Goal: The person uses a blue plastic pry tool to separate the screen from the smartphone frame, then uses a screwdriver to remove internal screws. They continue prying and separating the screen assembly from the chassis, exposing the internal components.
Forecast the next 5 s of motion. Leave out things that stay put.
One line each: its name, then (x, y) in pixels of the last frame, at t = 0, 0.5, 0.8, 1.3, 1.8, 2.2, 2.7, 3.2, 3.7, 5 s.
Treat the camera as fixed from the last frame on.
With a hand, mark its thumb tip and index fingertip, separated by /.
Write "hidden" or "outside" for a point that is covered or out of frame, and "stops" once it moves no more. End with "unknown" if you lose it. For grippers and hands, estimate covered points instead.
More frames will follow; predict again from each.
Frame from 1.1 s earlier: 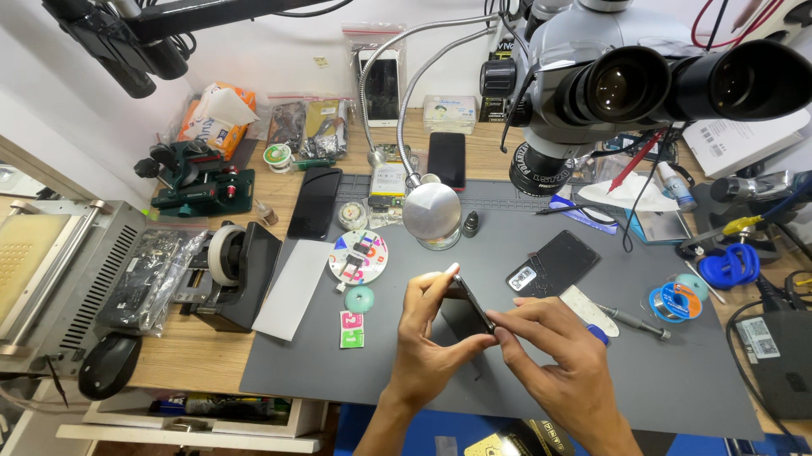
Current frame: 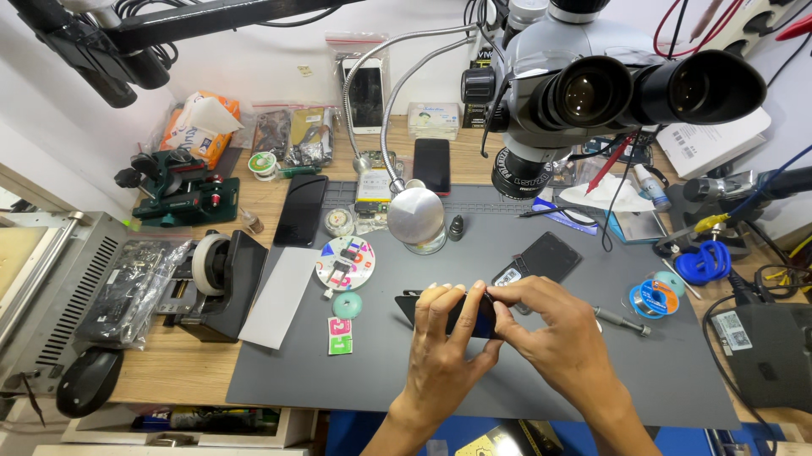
smartphone chassis with exposed internals: (447, 313) (456, 312) (435, 297) (438, 316) (427, 319) (424, 324) (432, 319) (438, 323) (438, 325) (440, 333)
black-framed phone screen assembly: (447, 317) (456, 316) (440, 293) (452, 316) (476, 291) (573, 282) (566, 284) (582, 278) (570, 285) (561, 278)
blue plastic pry tool: (571, 339) (571, 339) (571, 339) (571, 339) (571, 339) (571, 339) (571, 339) (571, 339) (571, 339) (559, 354)
left hand: (495, 333)/(481, 293) (508, 330)/(484, 296) (464, 329)/(420, 271) (419, 313)/(427, 275) (380, 295)/(423, 281) (382, 298)/(428, 289) (390, 297)/(440, 290) (403, 301)/(437, 286) (405, 302)/(443, 288) (404, 304)/(448, 294)
right hand: (500, 316)/(488, 301) (505, 307)/(504, 314) (487, 338)/(481, 287) (467, 363)/(472, 303) (496, 344)/(510, 294) (610, 313)/(587, 308) (611, 309)/(591, 303) (620, 301)/(610, 293) (608, 308)/(612, 301) (553, 360)/(556, 357)

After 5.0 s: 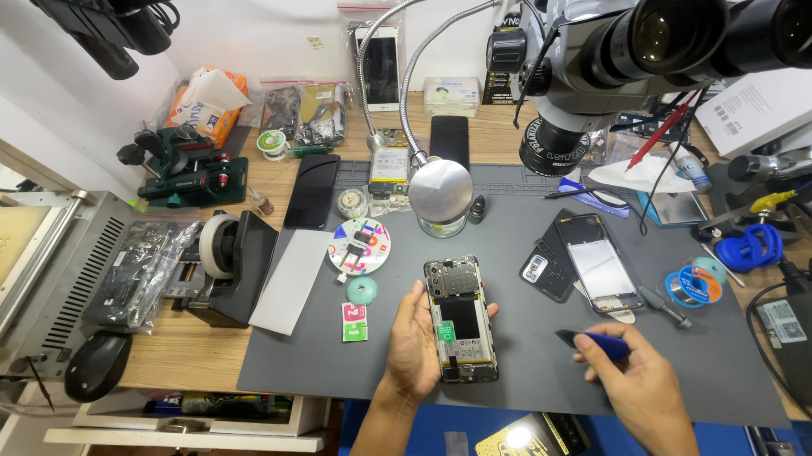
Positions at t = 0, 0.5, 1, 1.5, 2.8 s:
blue plastic pry tool: (596, 343) (528, 297) (528, 296) (524, 294) (532, 314)
left hand: (423, 289)/(469, 279) (430, 290)/(477, 282) (433, 292)/(480, 286) (457, 308)/(481, 293) (449, 304)/(463, 287)
right hand: (582, 349)/(585, 346) (512, 293)/(512, 292) (512, 294)/(510, 291) (512, 297)/(508, 291) (568, 299)/(614, 265)

